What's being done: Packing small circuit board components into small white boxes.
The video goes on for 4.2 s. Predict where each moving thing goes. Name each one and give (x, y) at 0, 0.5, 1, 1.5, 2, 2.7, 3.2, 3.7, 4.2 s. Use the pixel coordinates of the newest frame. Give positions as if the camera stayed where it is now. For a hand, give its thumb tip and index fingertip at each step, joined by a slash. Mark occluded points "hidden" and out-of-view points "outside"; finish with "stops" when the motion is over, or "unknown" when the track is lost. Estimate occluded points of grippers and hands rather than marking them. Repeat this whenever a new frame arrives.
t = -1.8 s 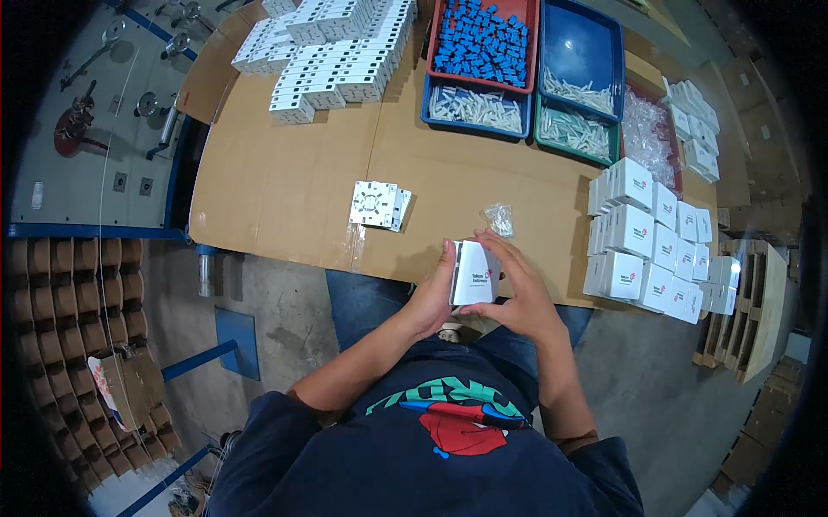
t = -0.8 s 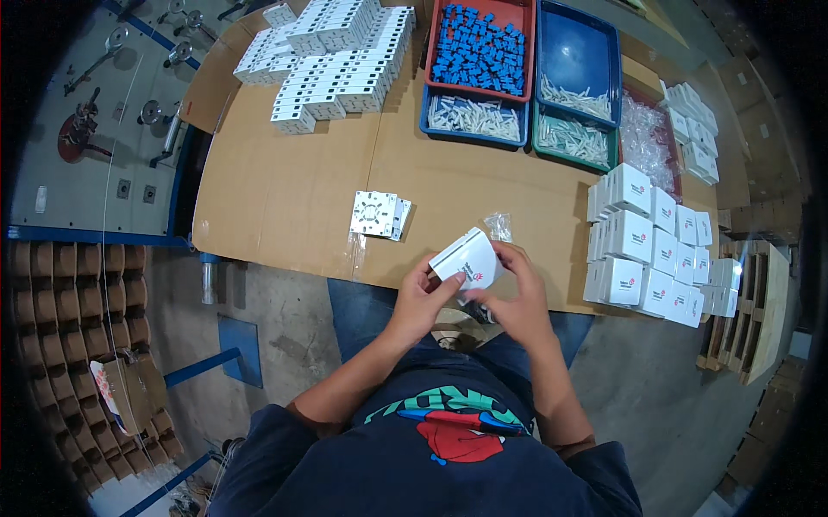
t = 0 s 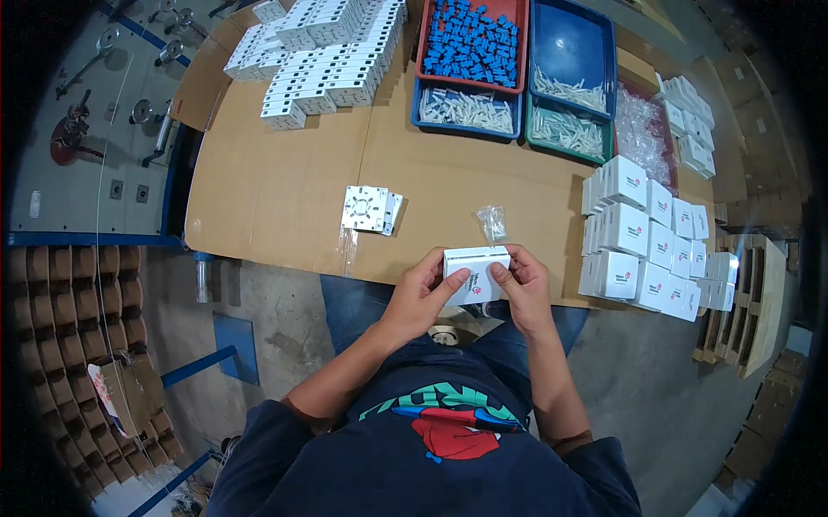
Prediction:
white box with red logo: (476, 274) (479, 276) (482, 263) (590, 282) (619, 277) (625, 275) stops
white plastic box base: (366, 207) (366, 207) (366, 207) (366, 207) (366, 207) (366, 207) (370, 201) (404, 256) (424, 266)
white box lid with logo: hidden hidden hidden hidden hidden hidden hidden (412, 254) (429, 265)
left hand: (465, 272)/(466, 263) (472, 268)/(471, 266) (468, 265)/(466, 261) (568, 286)/(560, 274) (593, 276)/(588, 257) (455, 241)/(436, 212) (386, 216)/(344, 193) (395, 251)/(390, 217) (429, 267)/(438, 251)
right hand: (491, 266)/(490, 249) (498, 265)/(493, 253) (498, 277)/(493, 267) (586, 307)/(587, 295) (620, 303)/(618, 300) (559, 342)/(570, 336) (449, 249)/(451, 227) (408, 253)/(403, 222) (437, 300)/(437, 252)

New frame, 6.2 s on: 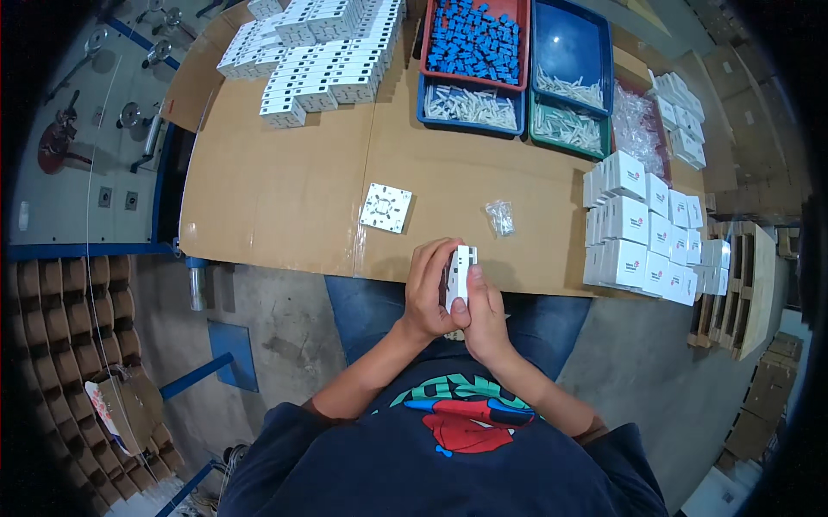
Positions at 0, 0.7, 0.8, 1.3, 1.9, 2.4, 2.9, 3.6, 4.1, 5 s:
white plastic box base: (457, 278) (447, 243) (451, 245) (468, 260) (470, 265) (470, 261) (451, 255) (445, 248) (440, 260) (465, 254)
white box lid with logo: (466, 275) (457, 246) (460, 253) (481, 266) (489, 265) (538, 247) (504, 249) (479, 267) (525, 115) (476, 252)
small clear bag of screws: hidden hidden hidden hidden hidden (468, 254) (470, 247) (474, 208) stops
small blue connector: hidden hidden hidden hidden hidden (486, 284) (461, 274) (463, 266) hidden hidden
left hand: (468, 295)/(452, 243) (438, 244)/(446, 219) (432, 231)/(453, 216) (462, 243)/(493, 255) (471, 255)/(493, 261) (450, 244)/(482, 231) (429, 235)/(459, 228) (425, 228)/(451, 219) (422, 240)/(450, 234) (450, 229)/(485, 232)
right hand: (477, 268)/(447, 283) (452, 272)/(479, 233) (448, 277)/(482, 224) (460, 288)/(467, 243) (472, 293)/(481, 250) (536, 252)/(526, 233) (489, 260)/(493, 248) (463, 282)/(464, 257) (491, 128)/(515, 101) (457, 293)/(465, 221)

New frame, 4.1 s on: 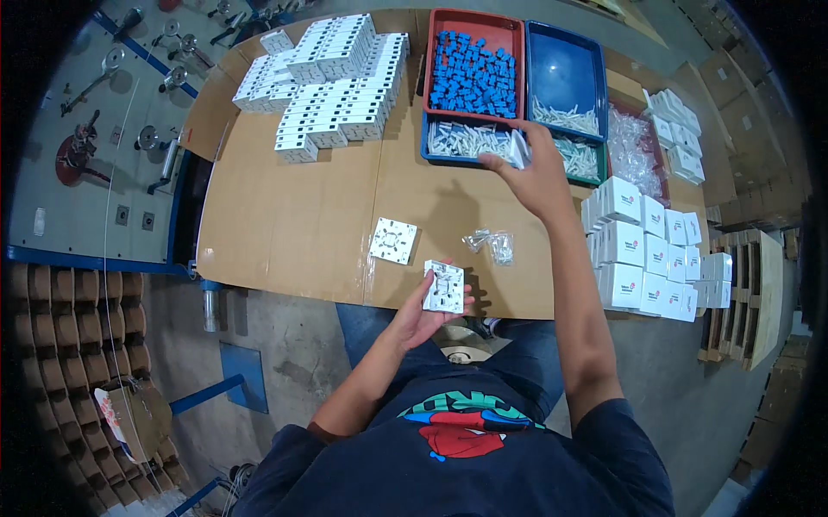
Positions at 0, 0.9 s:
white plastic box base: (444, 287) (465, 281)
white box lid with logo: (519, 149) (476, 280)
left hand: (427, 269)/(454, 263) (452, 258)/(486, 260)
right hand: (488, 163)/(510, 135) (458, 317)/(464, 251)

